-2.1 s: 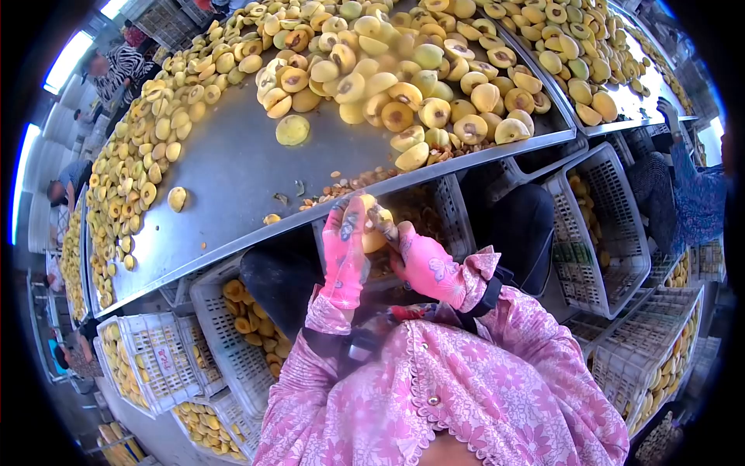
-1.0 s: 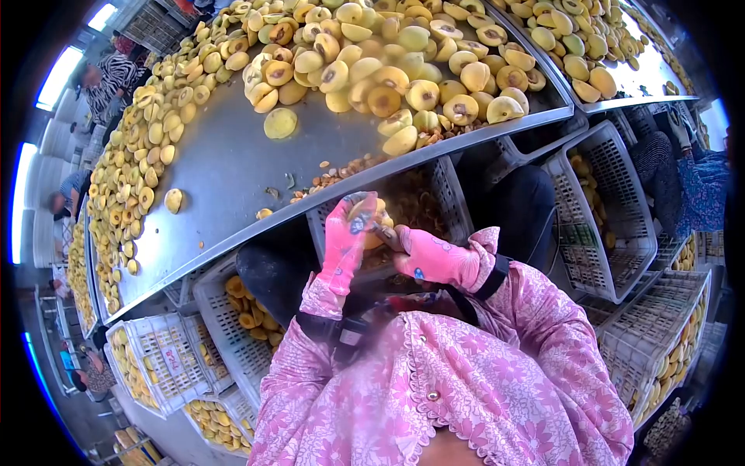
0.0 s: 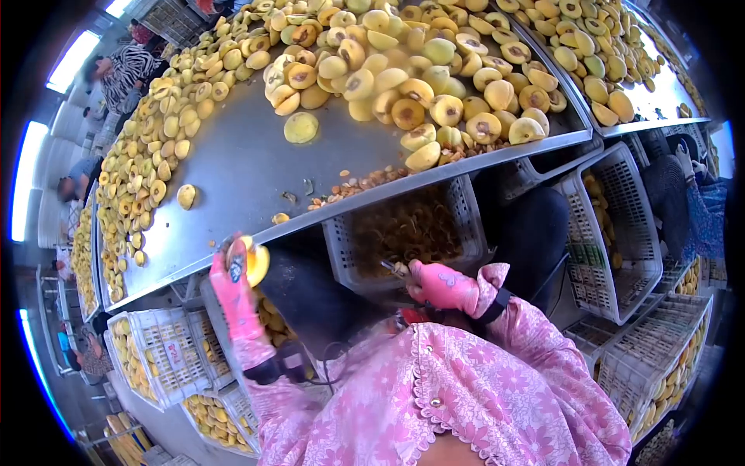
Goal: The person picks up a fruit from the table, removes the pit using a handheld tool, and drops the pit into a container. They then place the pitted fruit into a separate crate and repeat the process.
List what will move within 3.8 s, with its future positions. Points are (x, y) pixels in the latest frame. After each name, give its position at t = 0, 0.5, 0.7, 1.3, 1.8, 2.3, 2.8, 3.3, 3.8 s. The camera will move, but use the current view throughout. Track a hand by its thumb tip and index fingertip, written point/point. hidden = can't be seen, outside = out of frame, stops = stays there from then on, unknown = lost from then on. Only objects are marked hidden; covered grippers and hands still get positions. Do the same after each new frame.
wooden-handled pitting tool: (398, 269) (396, 262) (399, 247) (410, 225) (409, 247) (399, 252) (387, 258) (384, 260) (406, 242)
pale greenish-yellow peach half: (302, 128) (306, 121) (306, 123) (379, 218) (379, 238) (383, 240) (376, 235) (381, 230) (236, 293)
left hand: (249, 246)/(244, 238) (312, 126)/(302, 103) (298, 120)/(306, 107) (359, 233)/(377, 187) (358, 220)/(371, 205) (366, 223)/(371, 209) (370, 220)/(369, 209) (358, 221)/(373, 210) (238, 251)/(223, 240)
right hand: (409, 287)/(415, 280) (399, 279)/(406, 269) (404, 265)/(402, 252) (404, 250)/(403, 232) (410, 274)/(416, 258) (397, 282)/(405, 267) (384, 274)/(391, 280) (387, 280)/(390, 284) (402, 262)/(409, 264)

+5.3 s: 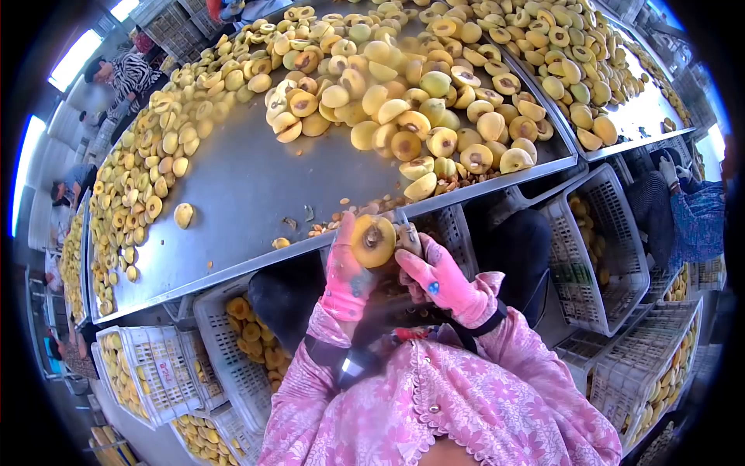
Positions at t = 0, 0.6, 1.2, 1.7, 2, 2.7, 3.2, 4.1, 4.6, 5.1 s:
wooden-handled pitting tool: (407, 235) (396, 257) (394, 265) (389, 270) (387, 277) (392, 281) (387, 295) (406, 252) (400, 263) (399, 270)
golden peach half: (372, 240) (370, 256) (375, 260) (371, 261) (372, 261) (384, 256) hidden hidden hidden hidden
golden peach half: hidden hidden hidden hidden hidden hidden hidden (362, 214) (379, 250) (391, 257)
left hand: (344, 214)/(373, 208) (350, 227)/(372, 225) (371, 232)/(382, 236) (372, 242)/(372, 234) (376, 248)/(376, 241) (357, 239)/(368, 230) (237, 244)/(226, 234) (343, 195)/(365, 192) (351, 225)/(376, 220) (376, 232)/(386, 229)
right hand: (400, 254)/(398, 247) (397, 278)/(406, 266) (400, 288)/(405, 276) (393, 290)/(396, 281) (388, 291)/(388, 284) (398, 302)/(402, 306) (396, 312)/(397, 306) (406, 275)/(408, 268) (401, 284)/(409, 278) (401, 291)/(408, 281)

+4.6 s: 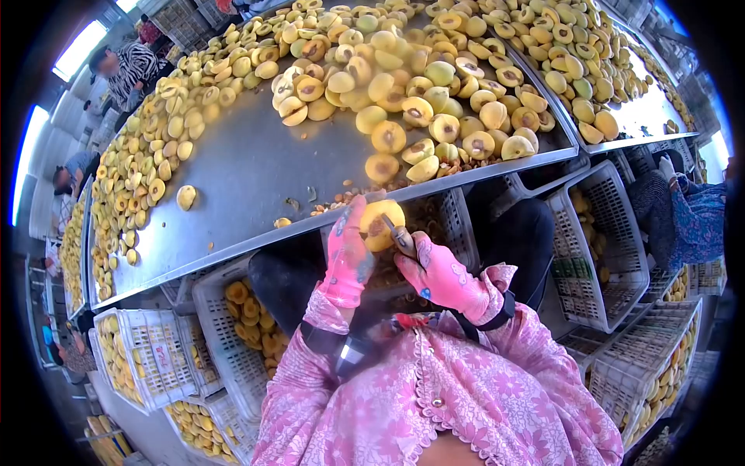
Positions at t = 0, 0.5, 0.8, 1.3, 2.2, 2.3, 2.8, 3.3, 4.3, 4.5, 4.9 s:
wooden-handled pitting tool: (402, 239) (400, 248) (399, 256) (382, 271) (417, 246) (420, 240) (392, 240) (393, 249) (386, 276) (392, 273) (410, 261)
golden peach half: (381, 225) (392, 234) (395, 234) (295, 242) hidden hidden hidden hidden hidden hidden hidden
orange-yellow peach half: (382, 168) (382, 168) (382, 168) (382, 168) (369, 158) (347, 163) (364, 232) (373, 238) (292, 244) (244, 287) hidden
left hand: (354, 199)/(379, 195) (378, 208)/(388, 206) (384, 210)/(393, 212) (267, 228)/(285, 219) (369, 150)/(376, 150) (344, 151)/(364, 152) (336, 204)/(367, 201) (358, 208)/(380, 213) (273, 221)/(285, 219) (235, 247)/(227, 251) (394, 130)/(377, 119)
right hand: (401, 260)/(410, 254) (402, 269)/(409, 259) (397, 272)/(400, 273) (394, 297)/(397, 293) (423, 269)/(426, 259) (423, 264)/(425, 253) (396, 261)/(402, 247) (397, 269)/(403, 256) (398, 293)/(398, 288) (408, 287)/(411, 289) (423, 283)/(427, 287)

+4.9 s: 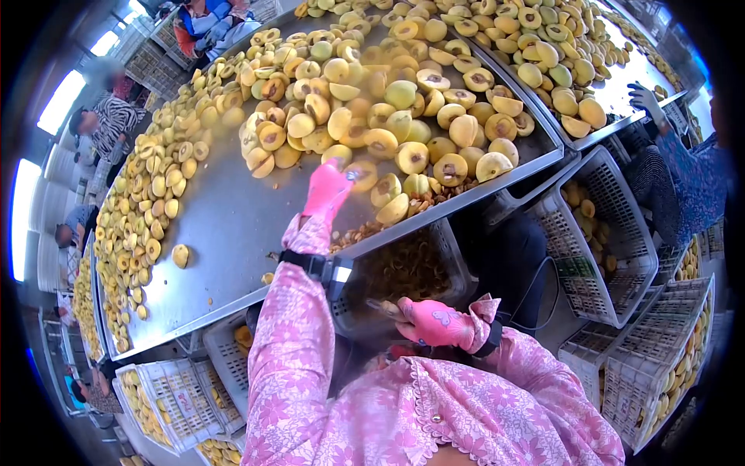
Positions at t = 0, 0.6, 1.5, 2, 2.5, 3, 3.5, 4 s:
wooden-handled pitting tool: (389, 309) (393, 275) (349, 300) (363, 302) (366, 305) (357, 316) (391, 323) (396, 317)
orange-yellow peach half: (361, 176) (330, 222) (329, 296) (343, 296) (348, 296) (350, 285) (244, 342) hidden
left hand: (356, 173)/(339, 163) (333, 216)/(329, 204) (293, 286)/(314, 269) (320, 276)/(335, 269) (341, 276)/(349, 272) (321, 274)/(338, 262) (234, 332)/(231, 324) (377, 184)/(357, 174)
right hand: (403, 329)/(409, 332) (392, 303)/(396, 291) (352, 324)/(354, 309) (372, 318)/(377, 310) (380, 326)/(381, 313) (359, 336)/(370, 336) (389, 335)/(391, 325) (407, 342)/(413, 339)

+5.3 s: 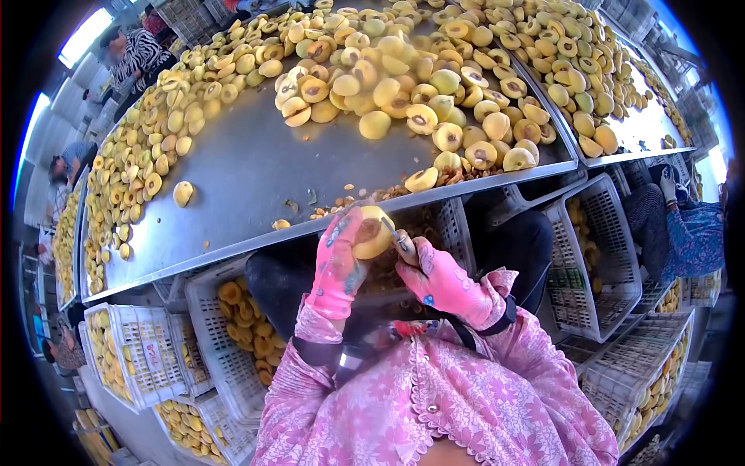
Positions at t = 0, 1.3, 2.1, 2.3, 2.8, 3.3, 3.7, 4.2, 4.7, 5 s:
wooden-handled pitting tool: (404, 246) (393, 241) (386, 250) (384, 254) (383, 262) (391, 282) (396, 277) (435, 270) (421, 247) (410, 247)
pale yellow peach half: (371, 232) (379, 238) (373, 238) (373, 243) (377, 247) (294, 255) hidden hidden hidden hidden
yellow peach half: (421, 179) (421, 179) (421, 179) (421, 179) (421, 179) (421, 179) (421, 179) (432, 170) (388, 227) (386, 238)
left hand: (353, 213)/(365, 207) (370, 214)/(375, 212) (365, 218)/(371, 218) (367, 222)/(374, 222) (370, 228)/(378, 229) (266, 233)/(288, 229) (324, 194)/(316, 187) (436, 167)/(419, 152) (371, 203)/(391, 199) (366, 211)/(386, 208)
right hand: (401, 268)/(410, 257) (399, 247)/(407, 261) (390, 272)/(393, 265) (389, 277)/(394, 275) (385, 286)/(392, 288) (401, 298)/(401, 294) (407, 288)/(409, 295) (441, 287)/(439, 289) (422, 269)/(428, 255) (410, 271)/(418, 256)

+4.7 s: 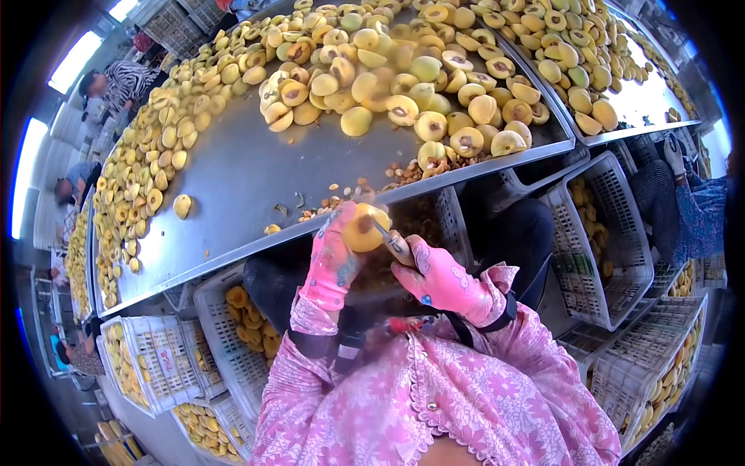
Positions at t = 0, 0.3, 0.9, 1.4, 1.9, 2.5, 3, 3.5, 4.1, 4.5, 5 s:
wooden-handled pitting tool: (397, 246) (387, 246) (390, 257) (382, 264) (343, 288) (400, 223) (443, 174) (396, 215) (390, 222) (384, 227) (376, 232)
yellow peach half: (365, 227) (362, 239) (374, 248) (384, 240) hidden hidden hidden hidden hidden hidden hidden
yellow peach half: (356, 121) (356, 121) (356, 121) (356, 121) (356, 121) (356, 121) (354, 138) (366, 205) (368, 211) (366, 214) (365, 221)
left hand: (343, 205)/(366, 199) (336, 215)/(360, 208) (369, 223)/(377, 222) (360, 218)/(380, 216) (222, 272)/(206, 262) (342, 116)/(326, 112) (338, 128)/(355, 125) (340, 179)/(364, 176) (352, 194)/(359, 184) (348, 193)/(356, 187) (354, 198)/(360, 193)
right hand: (399, 269)/(405, 254) (389, 271)/(395, 256) (398, 272)/(404, 269) (391, 293)/(392, 294) (366, 300)/(382, 285) (405, 293)/(418, 265) (438, 203)/(440, 188) (394, 238)/(398, 228) (387, 247)/(394, 231) (381, 245)/(389, 234) (384, 253)/(390, 246)

